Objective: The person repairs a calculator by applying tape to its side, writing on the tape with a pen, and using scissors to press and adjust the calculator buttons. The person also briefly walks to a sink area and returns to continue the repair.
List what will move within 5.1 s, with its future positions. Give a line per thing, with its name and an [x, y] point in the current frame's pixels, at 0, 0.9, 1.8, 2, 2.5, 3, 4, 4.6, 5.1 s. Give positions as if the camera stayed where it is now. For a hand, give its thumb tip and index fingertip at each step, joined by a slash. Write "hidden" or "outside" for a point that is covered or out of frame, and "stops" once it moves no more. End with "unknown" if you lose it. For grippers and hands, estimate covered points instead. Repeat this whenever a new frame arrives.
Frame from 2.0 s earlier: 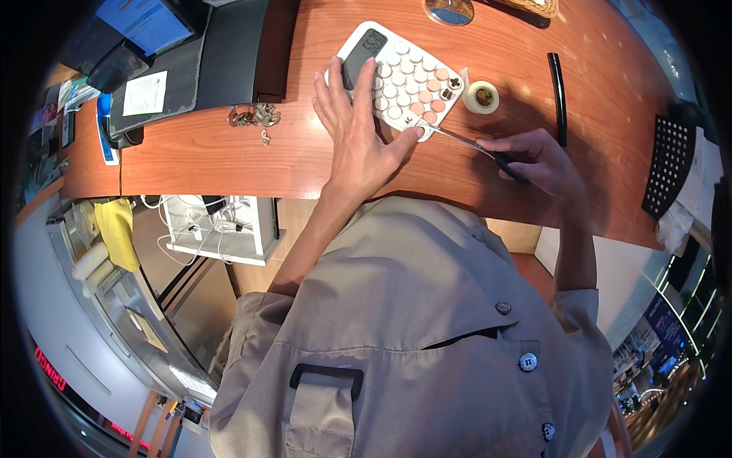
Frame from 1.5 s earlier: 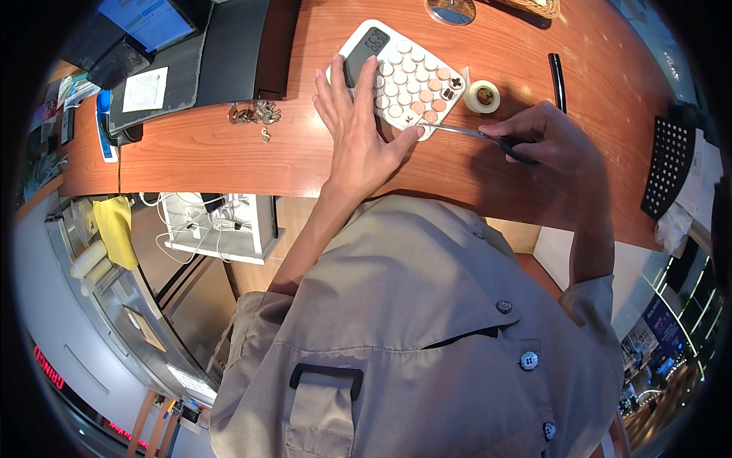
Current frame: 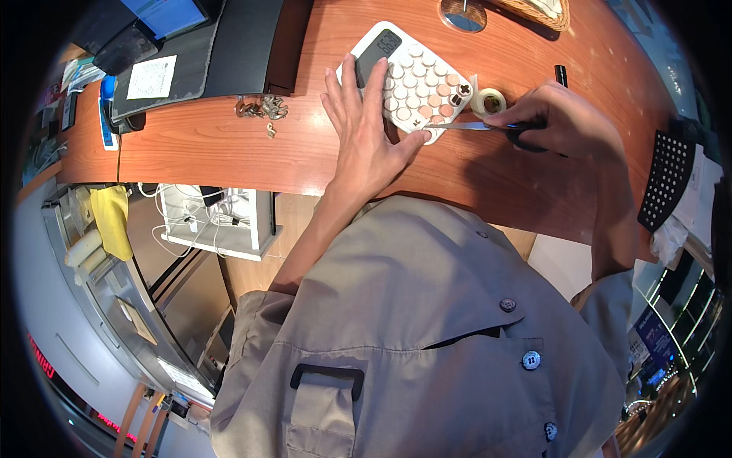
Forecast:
black-handled scissors: [494, 127] [496, 132] [526, 139] [527, 149] [561, 151] [538, 167] [546, 137] [545, 131] [570, 125]
left hand: [423, 138]/[383, 62] [423, 138]/[384, 64] [476, 108]/[469, 117] [469, 110]/[463, 118] [470, 81]/[462, 78] [475, 52]/[468, 50] outside outside unknown
right hand: [517, 139]/[491, 121] [524, 143]/[495, 121] [544, 158]/[533, 139] [543, 172]/[534, 149] [568, 184]/[571, 152] [535, 198]/[550, 167] [532, 162]/[557, 136] [530, 155]/[555, 131] [544, 144]/[585, 122]

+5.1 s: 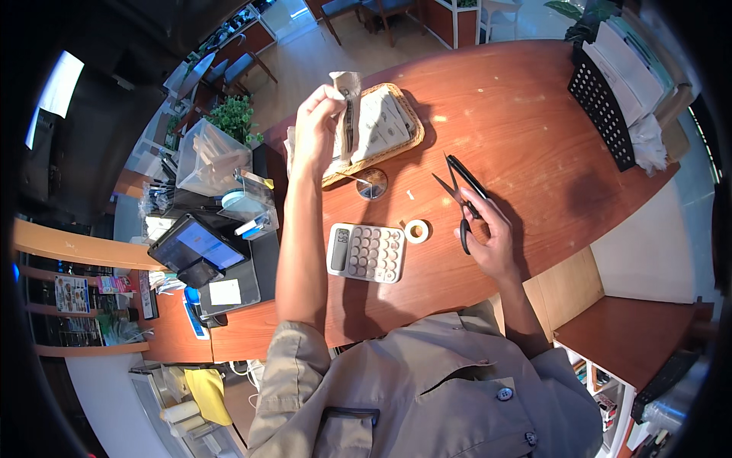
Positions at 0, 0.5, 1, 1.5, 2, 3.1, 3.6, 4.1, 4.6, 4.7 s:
black-handled scissors: [460, 200] [427, 178] [451, 192] [461, 249] [457, 282] [452, 281] stops
printed paper napkin: [347, 112] [398, 155] [434, 160] [442, 171] [427, 193] stops
left hand: [343, 105]/[349, 100] [405, 159]/[379, 134] [413, 168]/[410, 143] [433, 174]/[430, 150] [353, 229]/[355, 221] [332, 240]/[331, 227] stops
right hand: [457, 227]/[464, 188] [423, 199]/[441, 164] [469, 221]/[447, 190] [464, 276]/[453, 252] [461, 300]/[452, 284] [462, 298]/[448, 283] [461, 291]/[447, 278] [463, 288]/[447, 277] [462, 292]/[448, 277] [458, 295]/[445, 279]

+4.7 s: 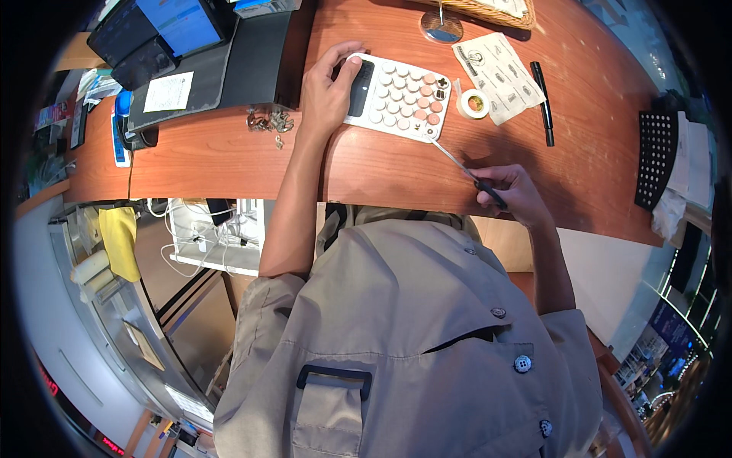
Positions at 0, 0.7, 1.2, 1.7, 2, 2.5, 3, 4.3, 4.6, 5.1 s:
white calculator with round keys: [395, 97] [395, 100] [395, 101] [394, 104] [395, 103] [396, 101] [395, 101] [390, 135] stops
black-handled scissors: [471, 176] [467, 180] [465, 180] [458, 183] [455, 182] [446, 184] [437, 187] [434, 198] [422, 192] [422, 181]
left hand: [355, 58]/[357, 46] [348, 63]/[345, 52] [345, 65]/[343, 54] [338, 77]/[335, 65] unknown
right hand: [474, 199]/[463, 172] [469, 200]/[460, 177] [466, 202]/[457, 175] [457, 204]/[451, 178] [453, 204]/[448, 180] [443, 207]/[438, 183] [428, 205]/[428, 182] [420, 215]/[429, 189] [407, 204]/[416, 180] [404, 189]/[418, 171]

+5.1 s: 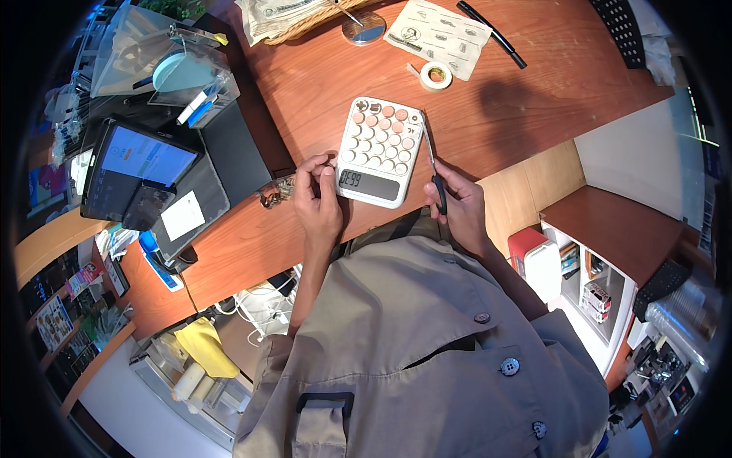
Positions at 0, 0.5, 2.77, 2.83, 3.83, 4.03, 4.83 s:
black-handled scissors: [435, 168] [433, 166] [455, 162] [456, 161] [472, 130] [471, 126] [473, 118]
left hand: [327, 168]/[326, 159] [328, 168]/[327, 159] [336, 168]/[336, 160] [335, 168]/[336, 161] [340, 186]/[344, 178] [336, 178]/[343, 172] [322, 171]/[328, 165]
right hand: [423, 185]/[427, 161] [421, 183]/[427, 158] [449, 180]/[450, 152] [451, 178]/[451, 151] [481, 155]/[466, 126] [480, 147]/[462, 118] [486, 139]/[459, 115]

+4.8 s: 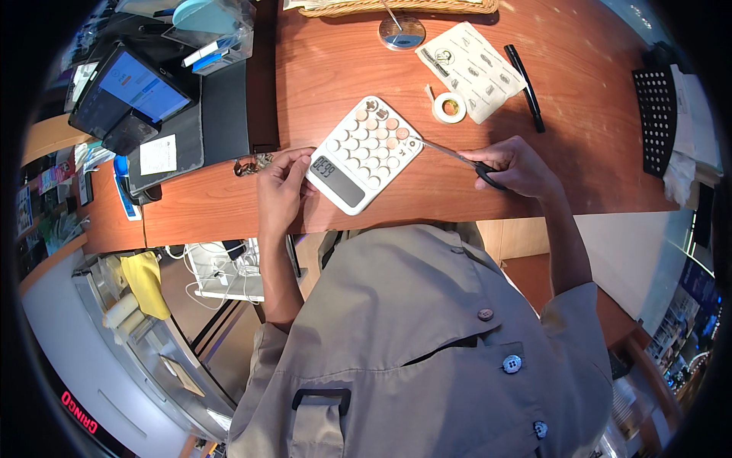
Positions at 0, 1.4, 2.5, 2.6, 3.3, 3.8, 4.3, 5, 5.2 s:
black-handled scissors: [470, 161] [489, 163] [476, 163] [483, 162] [511, 167] [504, 166] stops
left hand: [305, 156]/[313, 152] [301, 141]/[310, 142] [301, 139]/[309, 139] [300, 136]/[308, 135] [400, 151]/[402, 142] [328, 148]/[328, 142] [327, 150]/[320, 142] stops
right hand: [474, 185]/[458, 152] [498, 184]/[475, 157] [491, 180]/[465, 158] [501, 181]/[476, 158] [515, 165]/[513, 153] [417, 152]/[411, 145] [415, 154]/[408, 147] [425, 152]/[415, 145] [422, 153]/[412, 148]

